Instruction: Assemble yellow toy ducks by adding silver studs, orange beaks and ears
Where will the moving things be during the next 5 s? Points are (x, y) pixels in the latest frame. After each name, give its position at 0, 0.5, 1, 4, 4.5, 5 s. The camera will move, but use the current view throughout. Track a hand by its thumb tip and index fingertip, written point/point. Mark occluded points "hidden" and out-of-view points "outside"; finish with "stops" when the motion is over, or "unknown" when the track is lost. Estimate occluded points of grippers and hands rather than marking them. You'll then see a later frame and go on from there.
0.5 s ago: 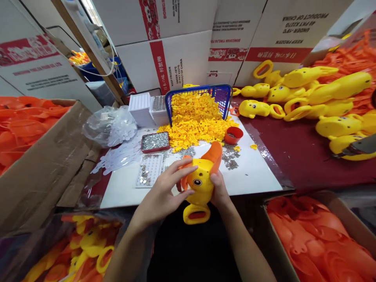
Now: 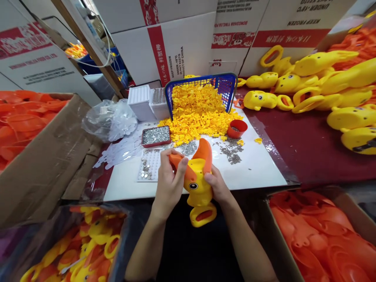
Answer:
yellow toy duck: (200, 188) (198, 192) (197, 192) (204, 169) (208, 167) (208, 167)
orange beak piece: (181, 166) (179, 166) (175, 169) (241, 161) (239, 155) (239, 155)
grey electric screwdriver: (367, 146) (367, 146) (367, 146) (367, 146) (353, 125) (340, 106)
left hand: (184, 157)/(179, 154) (186, 155)/(174, 157) (182, 158)/(169, 161) (234, 176)/(241, 166) (174, 161)/(178, 158) (174, 158)/(178, 157)
right hand: (203, 172)/(190, 162) (194, 172)/(187, 164) (192, 176)/(187, 170) unknown

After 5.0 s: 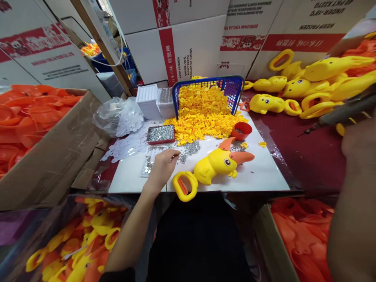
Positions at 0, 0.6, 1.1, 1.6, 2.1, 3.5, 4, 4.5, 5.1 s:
yellow toy duck: (210, 167) (210, 167) (210, 167) (214, 167) (213, 178) (216, 177) (213, 168) (210, 169) (210, 169)
orange beak piece: (242, 157) (242, 157) (242, 157) (242, 157) (240, 171) (242, 170) (237, 156) (234, 154) (234, 154)
grey electric screwdriver: (347, 112) (365, 160) outside (355, 178) (320, 141) (286, 134) (296, 126) (301, 129) (304, 129)
small silver screw: hidden (236, 192) (244, 195) (248, 186) (235, 171) hidden hidden hidden hidden
left hand: (178, 156)/(182, 156) (238, 194)/(233, 186) (239, 197)/(245, 194) (221, 180)/(217, 153) (211, 187)/(218, 165) (210, 184)/(219, 163) (218, 179)/(213, 157) (182, 159)/(184, 152) (189, 156)/(187, 153)
right hand: outside/(372, 104) (370, 145)/(311, 160) outside/(337, 183) outside/(341, 171) (309, 138)/(287, 145) (272, 151)/(258, 147) (328, 113)/(297, 115) (316, 124)/(300, 121) (335, 119)/(303, 120)

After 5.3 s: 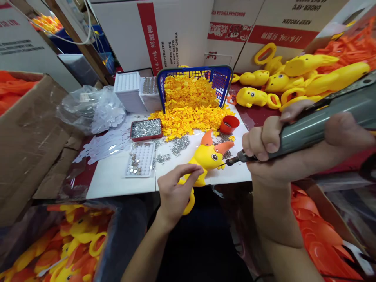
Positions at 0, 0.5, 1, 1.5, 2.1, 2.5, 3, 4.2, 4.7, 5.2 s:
grey electric screwdriver: (311, 128) (352, 151) (343, 151) (305, 89) (293, 93) (290, 96) (290, 100) (270, 87) (301, 140) (314, 139)
small silver screw: hidden (219, 179) (225, 174) (214, 144) hidden hidden hidden hidden hidden hidden
left hand: (200, 168)/(197, 167) (217, 180)/(218, 178) (204, 173)/(206, 172) (208, 173)/(216, 174) (208, 173)/(216, 173) (209, 172)/(214, 175) (211, 172)/(213, 177) (206, 171)/(211, 172) (200, 171)/(204, 168) (202, 177)/(205, 173)

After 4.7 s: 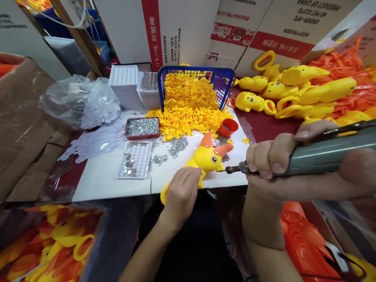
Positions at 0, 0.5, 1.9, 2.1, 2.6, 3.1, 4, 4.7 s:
yellow toy duck: (200, 163) (200, 163) (200, 163) (200, 163) (200, 163) (197, 164) (194, 176) (198, 172)
orange beak piece: (223, 150) (223, 150) (223, 150) (223, 150) (223, 150) (226, 152) (217, 158) (216, 154)
grey electric screwdriver: (317, 155) (327, 153) outside outside outside outside outside (361, 138)
small silver screw: hidden hidden (238, 187) (240, 188) (240, 187) (266, 186) (263, 184) (231, 169)
left hand: (200, 175)/(204, 172) (201, 182)/(204, 177) (237, 185)/(224, 180) (238, 187)/(224, 180) (239, 186)/(225, 181) (216, 172)/(219, 154) (200, 158)/(200, 158) (215, 181)/(203, 149)
right hand: (357, 145)/(304, 139) (352, 140)/(309, 138) outside/(353, 175) outside/(360, 184) outside/(369, 196) outside/(351, 176) outside/(342, 166) (306, 142)/(279, 141)

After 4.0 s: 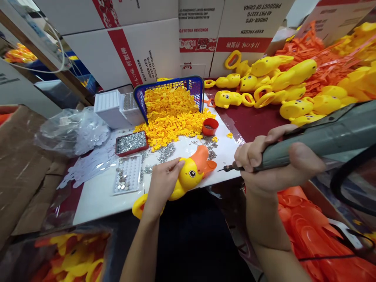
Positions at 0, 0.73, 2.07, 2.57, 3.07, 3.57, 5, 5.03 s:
yellow toy duck: (182, 179) (187, 174) (184, 171) (185, 170) (184, 168) (180, 173) stops
orange beak piece: (200, 157) (199, 154) (194, 152) (192, 155) (190, 156) (181, 145) stops
grey electric screwdriver: (308, 141) (266, 118) (240, 131) (245, 130) (241, 128) (286, 115) (288, 165) (289, 167)
small silver screw: (220, 171) (193, 164) hidden hidden hidden hidden hidden hidden
left hand: (181, 160)/(184, 160) (202, 179)/(186, 151) (199, 173)/(181, 149) (198, 174)/(183, 150) (199, 173)/(183, 151) (166, 162)/(164, 152) (209, 190)/(203, 186) (210, 190)/(204, 186)
right hand: (292, 142)/(272, 143) (233, 129)/(227, 132) (204, 139)/(207, 138) (196, 157)/(196, 147) (194, 156)/(190, 141) (253, 122)/(240, 125) (331, 158)/(275, 148) (336, 160)/(277, 149)

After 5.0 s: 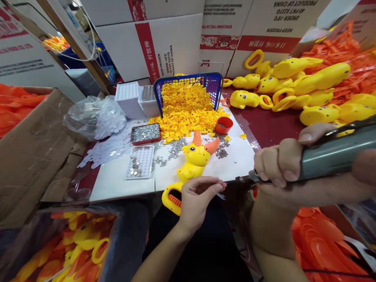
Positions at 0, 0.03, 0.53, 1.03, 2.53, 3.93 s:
yellow toy duck: (192, 166) (192, 166) (192, 166) (192, 166) (193, 161) (192, 189)
orange beak piece: (197, 139) (197, 139) (197, 139) (197, 139) (199, 138) (213, 146)
grey electric screwdriver: (326, 159) (327, 161) (308, 158) (294, 160) (268, 106) outside
small silver screw: (226, 183) (227, 183) (225, 178) (219, 175) hidden hidden
left hand: (224, 184)/(217, 180) (225, 184)/(218, 180) (223, 177)/(216, 176) (215, 170)/(211, 173) (197, 172)/(202, 154) (194, 201)/(189, 168)
right hand: outside/(312, 142) outside/(314, 143) (359, 159)/(304, 147) (330, 167)/(287, 154) (242, 111)/(238, 118) (308, 107)/(301, 105)

